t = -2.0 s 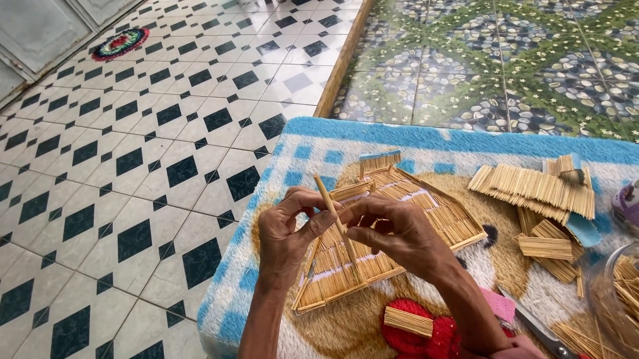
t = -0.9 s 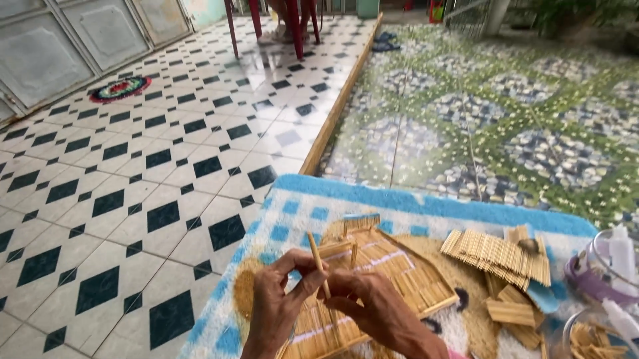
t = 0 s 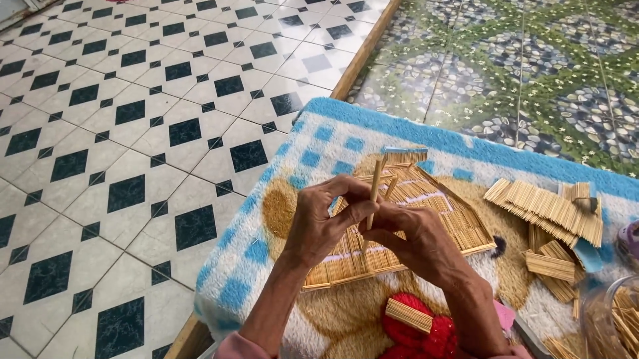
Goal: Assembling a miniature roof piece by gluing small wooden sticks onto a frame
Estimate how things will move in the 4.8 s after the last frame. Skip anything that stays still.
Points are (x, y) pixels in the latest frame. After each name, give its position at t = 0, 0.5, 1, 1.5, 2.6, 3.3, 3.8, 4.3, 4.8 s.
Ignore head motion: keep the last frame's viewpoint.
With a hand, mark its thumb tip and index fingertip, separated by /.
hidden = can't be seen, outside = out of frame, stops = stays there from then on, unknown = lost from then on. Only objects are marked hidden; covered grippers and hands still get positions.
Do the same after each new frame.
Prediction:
long pointed wooden stick: (372, 199) (373, 195) (360, 191) (364, 191) (366, 197) (370, 206) (378, 207) (383, 214) (390, 212)
left hand: (380, 204)/(380, 200) (328, 161)/(330, 156) (327, 164)/(331, 162) (327, 164)/(329, 168) (322, 164)/(328, 167) (320, 161)/(325, 165) (321, 164)/(324, 169) stops
right hand: (366, 234)/(364, 235) (365, 234)/(365, 230) (373, 228)/(371, 227) (382, 230)/(376, 224) (359, 224)/(356, 224) (363, 226)/(359, 232) (365, 239)/(360, 226) (366, 241)/(362, 231) (366, 241)/(368, 239)

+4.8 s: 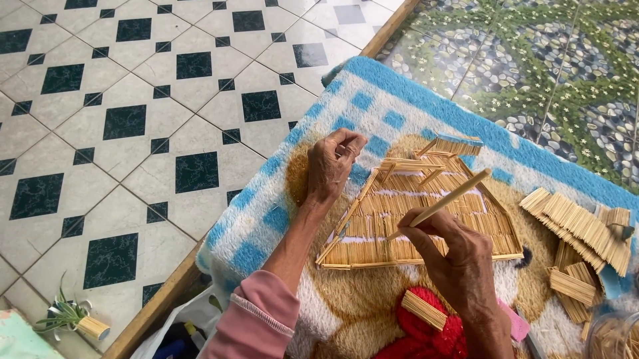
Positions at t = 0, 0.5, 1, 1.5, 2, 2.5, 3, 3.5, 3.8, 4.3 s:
long pointed wooden stick: (437, 205) (448, 204) (444, 204) (435, 204) (438, 201) (451, 200) (447, 199) (446, 202) (444, 205) (428, 202)
right hand: (403, 230)/(405, 228) (408, 232)/(407, 214) (405, 232)/(402, 220) (403, 232)/(403, 223) (410, 229)/(407, 221) (418, 225)/(418, 214) (415, 225)/(414, 219) (408, 231)/(412, 219) (408, 231)/(412, 219) (406, 226)/(411, 221)

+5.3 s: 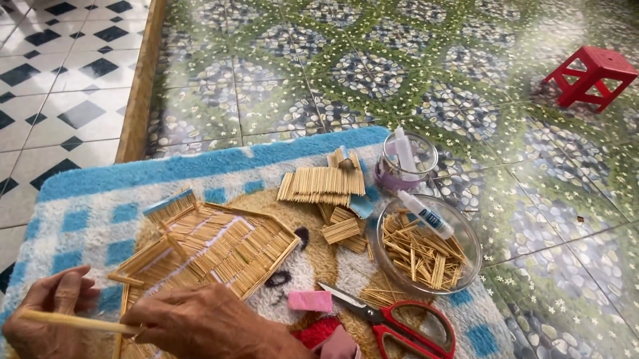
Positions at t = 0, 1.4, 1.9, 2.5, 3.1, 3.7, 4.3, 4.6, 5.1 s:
long pointed wooden stick: (85, 323) hidden (194, 269) (205, 255) (205, 260) (221, 243) (215, 255) (235, 222) (272, 270)
left hand: (73, 269)/(87, 268) (83, 272)/(89, 267) (67, 275)/(77, 275) stops
right hand: (139, 335)/(130, 332) (142, 335)/(148, 322) (129, 341)/(123, 330) (131, 342)/(127, 331) (132, 341)/(132, 335) (132, 338)/(124, 324) (121, 352)/(114, 341) (141, 321)/(129, 313) (260, 326)/(234, 309)

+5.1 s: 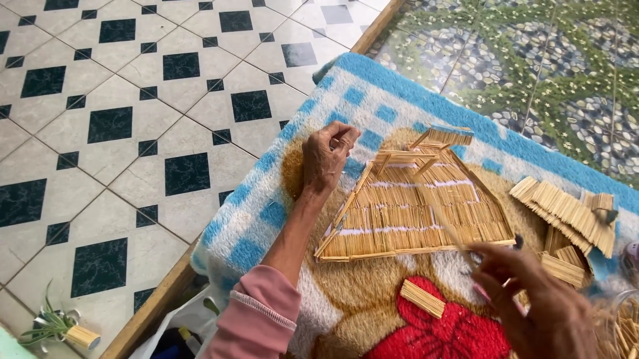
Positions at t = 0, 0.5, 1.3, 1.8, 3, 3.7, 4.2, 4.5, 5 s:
long pointed wooden stick: (457, 242) (417, 321) (410, 325) stops
red-handled scissors: (538, 342) (538, 342) outside hidden (458, 254) (451, 243) (449, 240) stops
left hand: (358, 129)/(355, 135) (361, 133)/(359, 137) (360, 134)/(363, 134) (357, 130)/(356, 134) (357, 131)/(356, 138) (358, 132)/(359, 139) (369, 155)/(365, 155) stops
right hand: (480, 282)/(474, 253) (457, 344)/(445, 326) outside unknown

